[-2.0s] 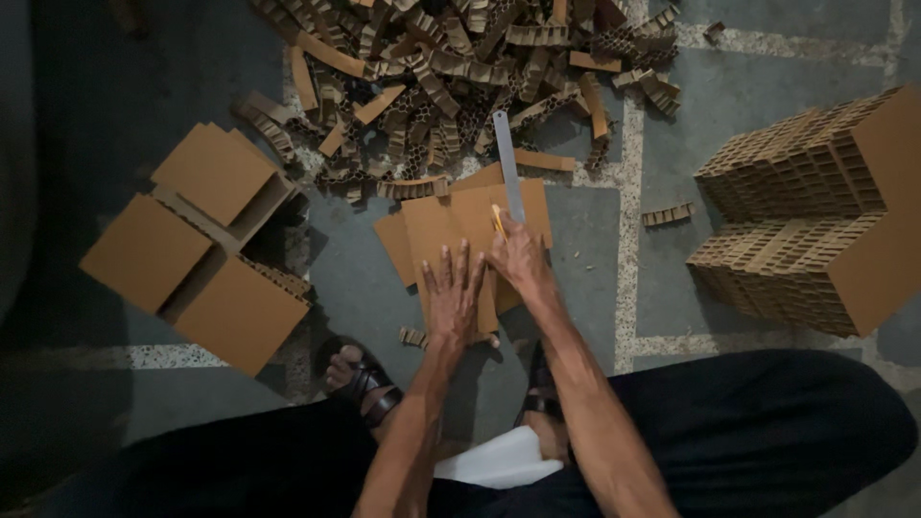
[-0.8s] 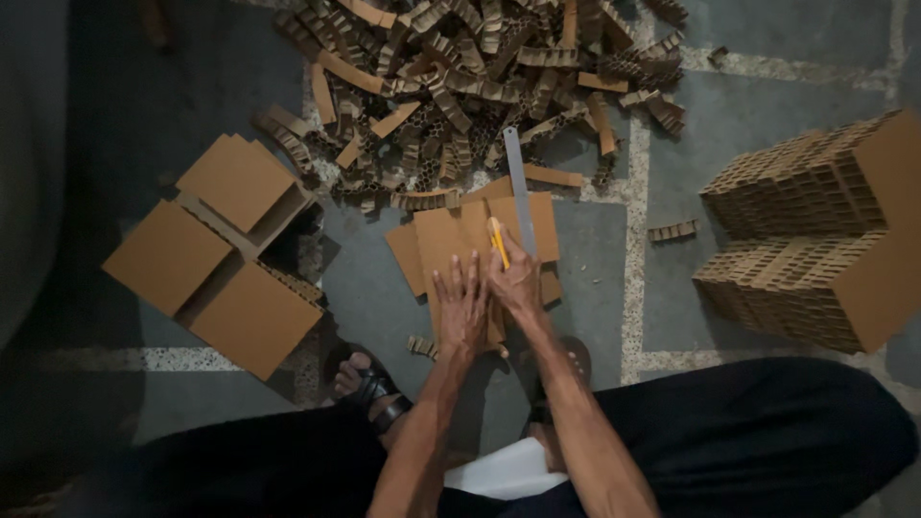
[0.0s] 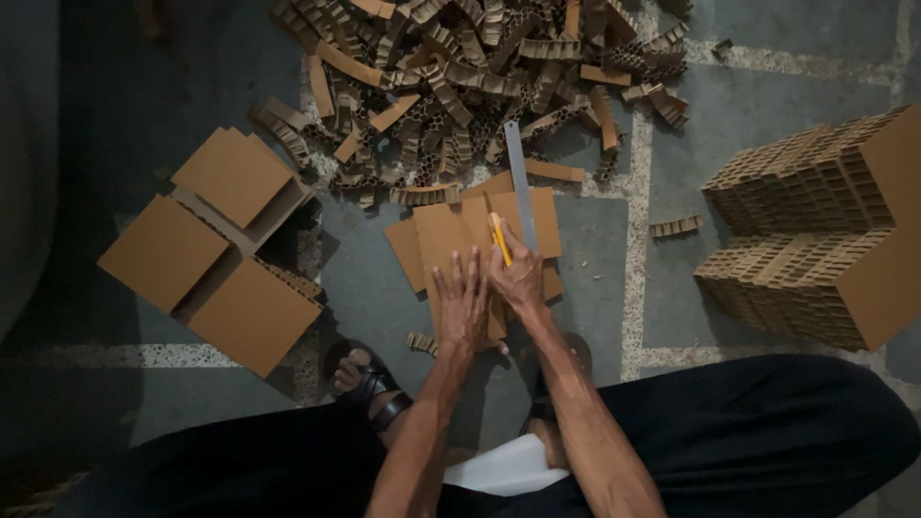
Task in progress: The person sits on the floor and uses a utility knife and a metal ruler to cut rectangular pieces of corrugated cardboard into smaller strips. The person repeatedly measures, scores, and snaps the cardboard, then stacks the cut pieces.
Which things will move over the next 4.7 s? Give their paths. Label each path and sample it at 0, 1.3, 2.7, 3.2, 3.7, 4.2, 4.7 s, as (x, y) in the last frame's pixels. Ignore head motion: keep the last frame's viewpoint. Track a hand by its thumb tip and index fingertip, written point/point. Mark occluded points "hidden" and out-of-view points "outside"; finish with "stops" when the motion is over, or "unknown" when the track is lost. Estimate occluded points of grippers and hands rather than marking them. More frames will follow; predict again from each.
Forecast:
yellow utility knife: (499, 239) (536, 262) (708, 416) stops
metal ruler: (520, 187) (517, 185) (651, 271) stops
scored honeycomb cardboard piece: (472, 249) (467, 242) (490, 308) (479, 307) (512, 297) (517, 347) (498, 305)
left hand: (501, 351)/(484, 263) (470, 279)/(410, 245) (454, 293)/(446, 276) (461, 294)/(475, 279) (516, 313)/(491, 281) (528, 365)/(513, 331) (496, 367)/(393, 312)
right hand: (497, 246)/(501, 216) (515, 261)/(537, 250) (607, 310)/(590, 283) (544, 288)/(526, 257) (563, 272)/(577, 225) (600, 273)/(539, 262) (540, 318)/(540, 273)

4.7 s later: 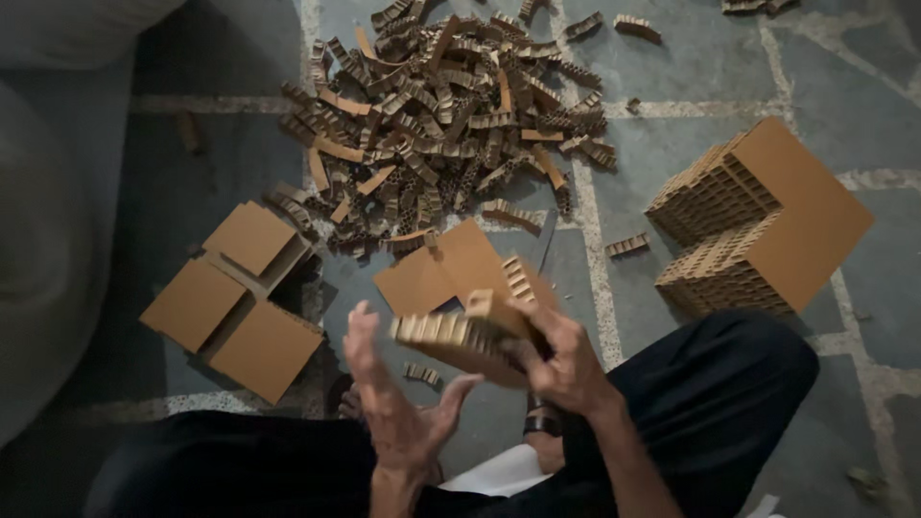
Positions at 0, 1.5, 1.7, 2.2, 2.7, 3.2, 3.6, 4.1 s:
scored honeycomb cardboard piece: (475, 334) (473, 382) (475, 388) (470, 373) (468, 378) (488, 361) (474, 374) (478, 368)
long honeycomb cardboard strip: hidden (496, 349) (497, 350) (493, 328) (481, 331) (560, 106) hidden hidden
left hand: (469, 374)/(374, 327) (482, 406)/(474, 381) (488, 412)/(482, 391) (482, 399)/(476, 375) (475, 408)/(471, 379) (476, 401)/(471, 379) (472, 418)/(464, 392) (479, 412)/(469, 383)
right hand: (513, 341)/(507, 302) (502, 383)/(488, 310) (498, 375)/(489, 345) (482, 367)/(482, 287) (509, 338)/(503, 318) (530, 282)/(533, 254) (526, 351)/(519, 318) (514, 303)/(512, 289)

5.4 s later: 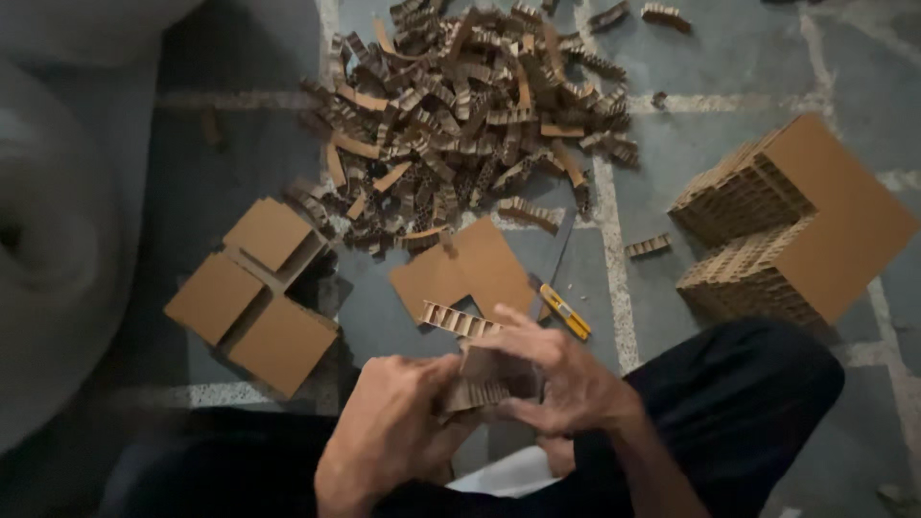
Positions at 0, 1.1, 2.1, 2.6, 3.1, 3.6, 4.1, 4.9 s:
metal ruler: (555, 263) (555, 263) (555, 263) (555, 263) (555, 263) (555, 263) (545, 259) (536, 276)
scored honeycomb cardboard piece: (475, 363) (483, 323) (484, 316) (449, 290) (383, 227) hidden hidden hidden
short honeycomb cardboard strip: hidden (490, 350) (545, 314) (577, 193) hidden hidden hidden hidden
left hand: (479, 422)/(470, 379) (502, 364)/(474, 362) (508, 374)/(496, 347) (450, 357)/(411, 287) (303, 335)/(264, 296) (266, 342)/(127, 329) (448, 294)/(413, 267) (448, 315)/(431, 250)
right hand: (504, 409)/(478, 342) (528, 342)/(533, 310) (561, 270)/(549, 277) (588, 224)/(637, 192) (401, 299)/(389, 267) (314, 343)/(331, 308) (515, 304)/(546, 281) (537, 306)/(556, 292)

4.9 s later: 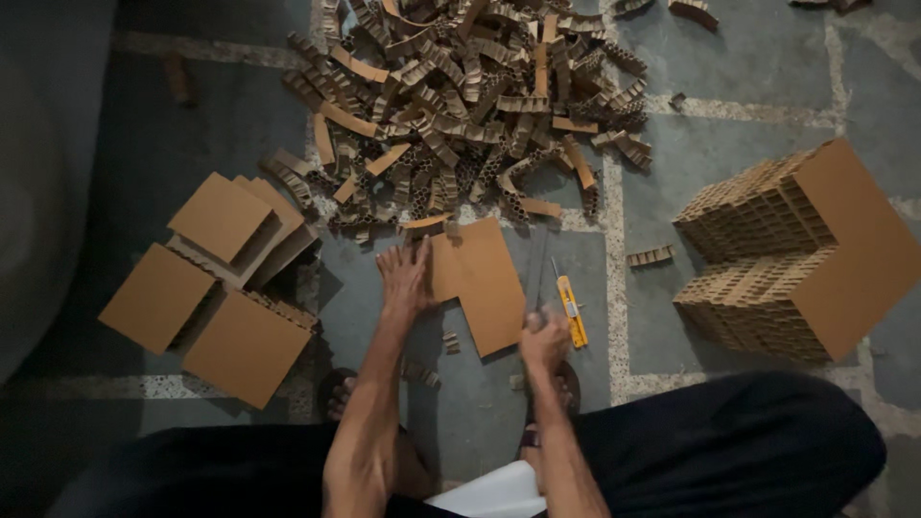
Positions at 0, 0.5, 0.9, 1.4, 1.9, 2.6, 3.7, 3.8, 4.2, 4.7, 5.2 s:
yellow utility knife: (571, 311) (558, 295) (561, 294) (471, 282) (445, 265) (444, 264) (505, 321) (535, 315) (543, 336) (494, 332) (499, 344)
metal ruler: (537, 276) (537, 290) (537, 290) (537, 290) (537, 290) (537, 290) (537, 290) (537, 290) (546, 282) (460, 274) (464, 283)
small curved cardboard scrap: (424, 223) (427, 225) (473, 123) stops
left hand: (435, 303)/(423, 234) (446, 285)/(424, 236) (428, 164)/(408, 101) (443, 300)/(420, 242) (444, 307)/(424, 247) (448, 310)/(425, 249) (443, 309)/(417, 244) (443, 306)/(418, 241) (439, 305)/(424, 234) (473, 314)/(436, 231) (480, 313)/(435, 230)
right hand: (529, 301)/(549, 289) (553, 309)/(570, 284) (555, 306)/(583, 288) (476, 290)/(487, 257) (465, 281)/(465, 251) (453, 278)/(455, 239) (508, 330)/(516, 319) (528, 319)/(547, 317) (525, 337)/(531, 345) (486, 338)/(493, 333) (489, 354)/(496, 346)

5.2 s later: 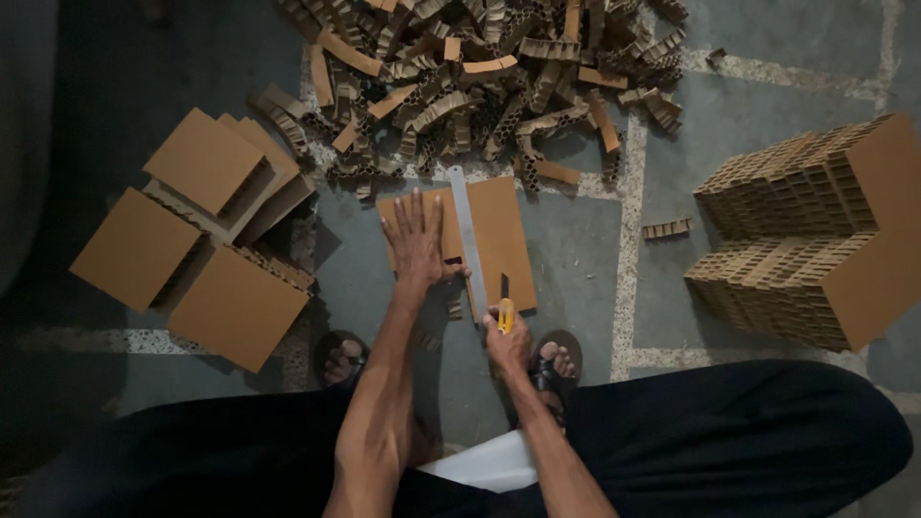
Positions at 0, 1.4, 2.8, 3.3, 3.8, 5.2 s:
left hand: (481, 275)/(439, 185) (480, 281)/(441, 186) (477, 282)/(441, 188) (476, 283)/(442, 190) (480, 286)/(460, 196) (468, 302)/(450, 205)

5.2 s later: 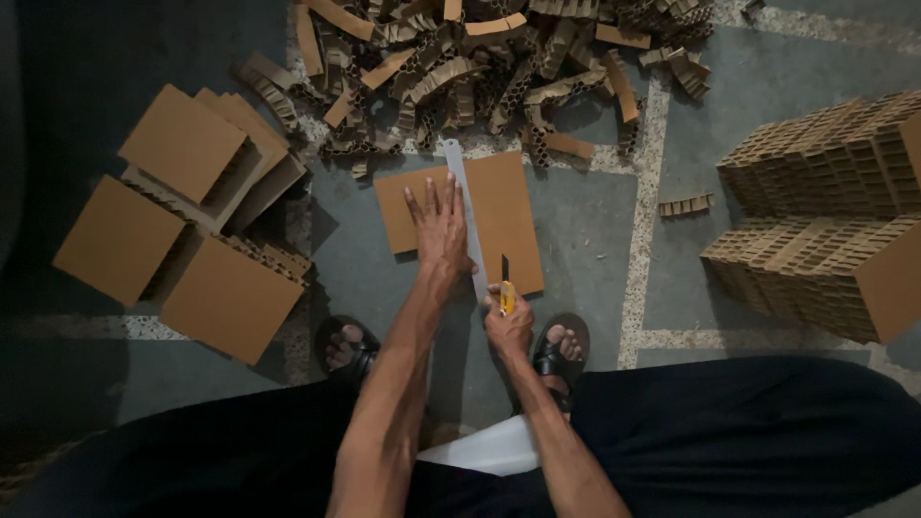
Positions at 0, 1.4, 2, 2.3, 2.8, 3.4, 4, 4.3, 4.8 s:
yellow utility knife: (507, 295) (509, 296) (508, 297) (508, 297) (515, 256) (482, 209) (474, 203) (470, 197) (470, 210)
metal ruler: (468, 226) (468, 227) (469, 227) (469, 227) (471, 235) (471, 240) (469, 247) stops
left hand: (474, 275)/(456, 173) (475, 278)/(457, 175) (475, 276)/(457, 177) (475, 277)/(457, 178) (472, 272)/(456, 184) (467, 266)/(460, 185) (464, 271)/(458, 191) (468, 283)/(459, 198) (464, 275)/(456, 199)
right hand: (490, 298)/(493, 289) (491, 300)/(494, 289) (492, 298)/(495, 289) (492, 301)/(495, 290) (504, 258)/(517, 240) (479, 214)/(478, 191) (475, 209)/(474, 207) (473, 189)/(468, 208) (468, 213)/(467, 210)

